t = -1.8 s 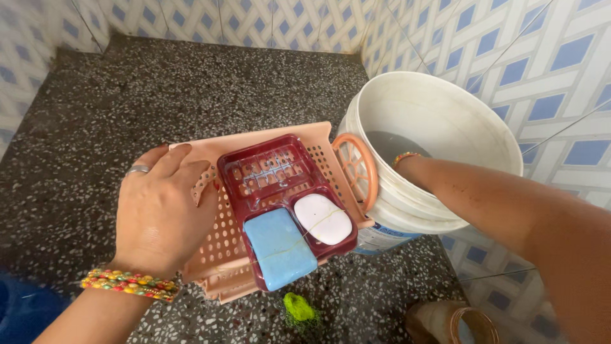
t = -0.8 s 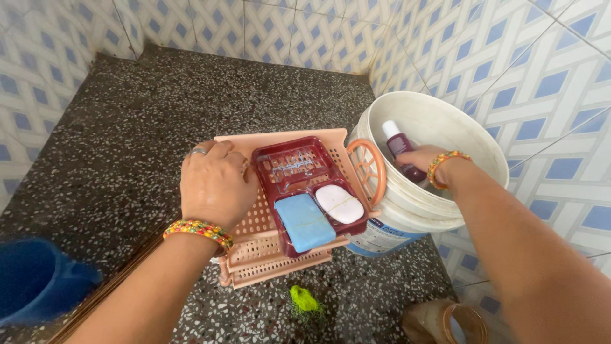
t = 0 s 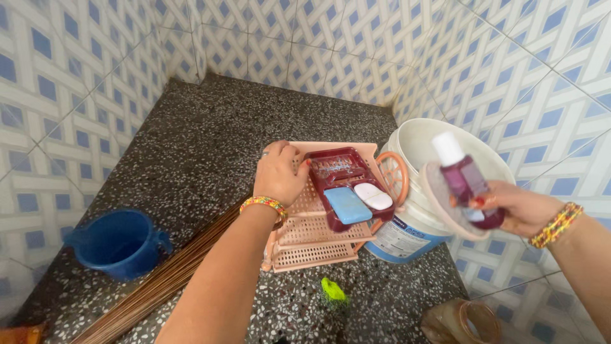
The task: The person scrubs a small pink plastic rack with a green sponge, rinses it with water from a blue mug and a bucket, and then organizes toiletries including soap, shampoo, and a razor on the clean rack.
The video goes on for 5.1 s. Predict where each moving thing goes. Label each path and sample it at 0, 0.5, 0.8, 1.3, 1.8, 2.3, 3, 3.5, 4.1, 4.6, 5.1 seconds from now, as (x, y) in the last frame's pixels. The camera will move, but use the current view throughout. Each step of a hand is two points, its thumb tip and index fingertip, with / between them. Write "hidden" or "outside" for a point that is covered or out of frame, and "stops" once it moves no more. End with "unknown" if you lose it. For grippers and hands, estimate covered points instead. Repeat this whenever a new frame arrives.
maroon bottle with white cap: (466, 182) (333, 265) (313, 251) (321, 241) hidden hidden hidden hidden (357, 232) stops
oval pumice foot scrubber: (447, 203) (352, 297) (318, 279) (304, 240) (314, 230) (321, 224) stops
purple razor: hidden hidden hidden hidden hidden hidden (251, 234) (251, 234) (260, 233) (261, 225) (255, 228)
small white tube: hidden hidden hidden hidden hidden hidden (268, 235) (268, 235) (268, 235) (267, 261) (267, 290)
left hand: (306, 162)/(297, 154) (310, 171)/(299, 148) (312, 171)/(302, 150) (314, 174)/(305, 155) (311, 174)/(304, 156) (310, 170)/(302, 151) (212, 212)/(213, 212) (238, 262)/(242, 246) (248, 253)/(248, 246) (251, 250)/(251, 241) (248, 233)/(246, 228)
right hand: (475, 201)/(455, 196) (338, 282)/(334, 275) (319, 266)/(316, 264) (311, 222)/(306, 223) (331, 210)/(336, 200) (346, 236)/(349, 223) (303, 266)/(294, 255) (270, 266)/(267, 260) (278, 254)/(279, 236) (265, 268)/(261, 263) (264, 275)/(262, 268)

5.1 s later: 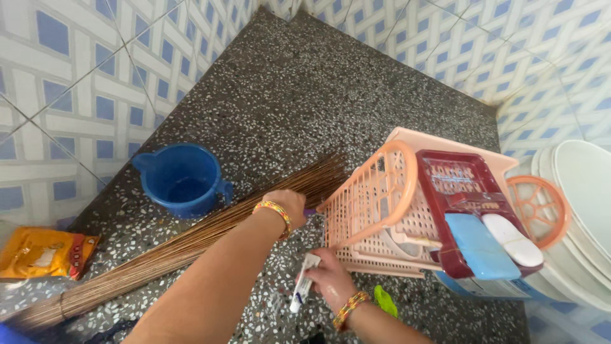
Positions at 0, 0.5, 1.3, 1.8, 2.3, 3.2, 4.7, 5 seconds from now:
purple razor: (309, 211) (280, 242) (307, 281) (318, 292) outside (368, 235) (431, 229) (431, 229)
small white tube: (304, 282) (387, 296) (607, 282) outside outside hidden hidden hidden
left hand: (298, 212)/(297, 205) (275, 220)/(261, 227) (297, 236)/(282, 240) (307, 236)/(287, 240) (350, 292)/(340, 290) (317, 227)/(293, 228) (327, 217)/(315, 212) (316, 213)/(302, 205)
right hand: (306, 265)/(305, 256) (372, 285)/(371, 278) (537, 256)/(529, 251) outside/(596, 322) (400, 343)/(392, 309) (359, 238)/(364, 235) (427, 181)/(428, 183) (493, 173)/(500, 170)

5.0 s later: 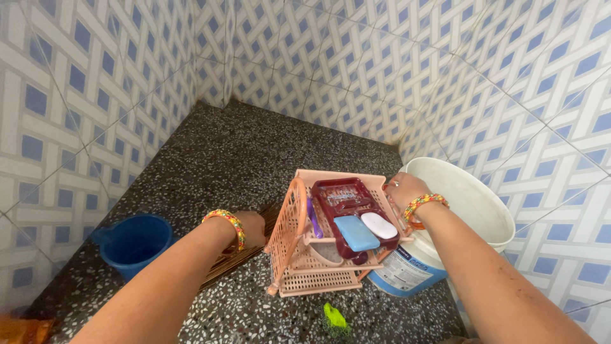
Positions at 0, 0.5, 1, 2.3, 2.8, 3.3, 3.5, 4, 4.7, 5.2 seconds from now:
maroon bottle with white cap: (360, 258) (360, 258) hidden (411, 289) (461, 273) (373, 210) (344, 203) stops
small white tube: hidden (399, 230) (382, 218) stops
maroon soap dish with two soap bars: (353, 213) (353, 213) (353, 213) (348, 219) (365, 228) (385, 326) (374, 318) (351, 273) (349, 261) (354, 259)
left hand: (263, 244)/(252, 242) (265, 252)/(247, 253) (314, 245)/(316, 251) (325, 220)/(332, 229) (337, 232)/(340, 243) (347, 309)/(345, 318) (341, 308)/(338, 320) (329, 267)/(328, 282) (326, 241)/(329, 254) (320, 260)/(324, 263)
right hand: (384, 188)/(391, 185) (408, 236)/(400, 240) (352, 260)/(359, 264) (421, 309)/(418, 298) (471, 289)/(463, 276) (374, 224)/(383, 216) (365, 216)/(374, 200) (388, 294)/(391, 303) (378, 278)/(375, 268) (374, 297)/(374, 292)

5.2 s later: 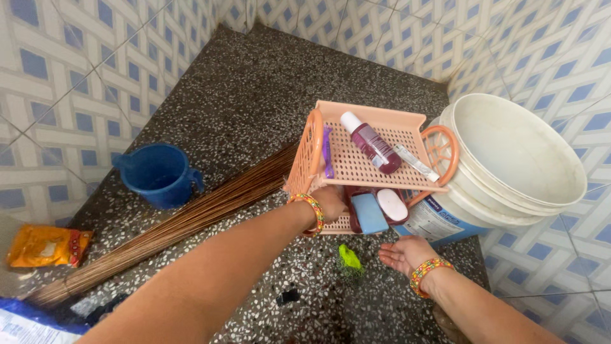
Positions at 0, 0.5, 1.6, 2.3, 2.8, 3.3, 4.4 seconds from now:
orange packet: (50, 247) (50, 247) (50, 247) (82, 218) (99, 152) (288, 109) (397, 143)
left hand: (339, 203)/(343, 206) (182, 165)/(175, 164) (97, 233)/(90, 238) (121, 232)/(114, 231) (128, 149)/(119, 140) (287, 102)/(286, 100) (387, 129)/(398, 113)
right hand: (393, 244)/(393, 239) (355, 261)/(352, 256) (273, 253)/(274, 254) (276, 260)/(272, 257) (288, 258)/(283, 254) unknown

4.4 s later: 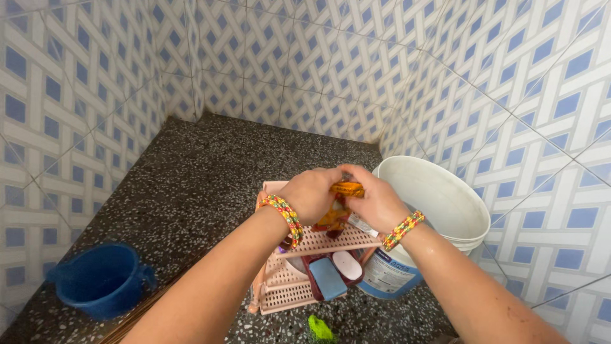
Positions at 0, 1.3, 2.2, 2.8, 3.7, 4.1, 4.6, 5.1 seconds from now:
orange packet: (341, 204) (363, 197) stops
black plastic scrap: outside outside outside (277, 310) hidden hidden hidden hidden
left hand: (330, 193)/(337, 179) outside outside (287, 275)/(279, 272) (314, 278)/(334, 278) (327, 266)/(340, 275) (315, 276)/(329, 273) (326, 283)/(342, 275)
right hand: (348, 197)/(344, 169) (212, 258)/(208, 250) (310, 291)/(314, 262) (314, 281)/(311, 268) (330, 319)/(323, 290) (330, 297)/(324, 279) (312, 309)/(311, 289) (323, 316)/(326, 299)

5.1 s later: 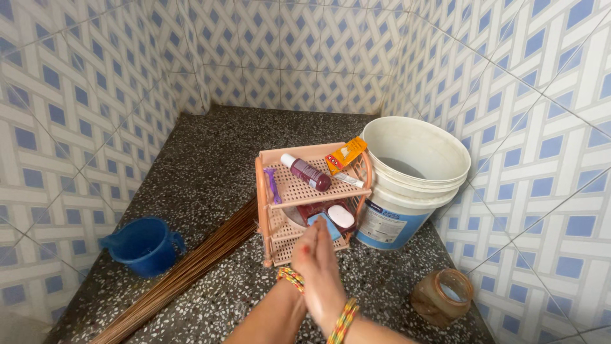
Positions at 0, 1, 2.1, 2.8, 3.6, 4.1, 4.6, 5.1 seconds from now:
black plastic scrap: hidden hidden (365, 226) (401, 191) (433, 159) hidden hidden hidden
left hand: (318, 217)/(332, 212) (323, 218)/(343, 213) (354, 219)/(375, 216) (329, 203)/(341, 210) (309, 193)/(323, 195) (318, 221)/(319, 226) (262, 243)/(255, 243) (252, 243)/(251, 241)
right hand: (314, 238)/(318, 229) (323, 230)/(330, 218) (377, 199)/(355, 201) (378, 203)/(378, 203) (464, 136)/(439, 152) (425, 168)/(420, 171) (377, 222)/(375, 222) (368, 224)/(366, 225)

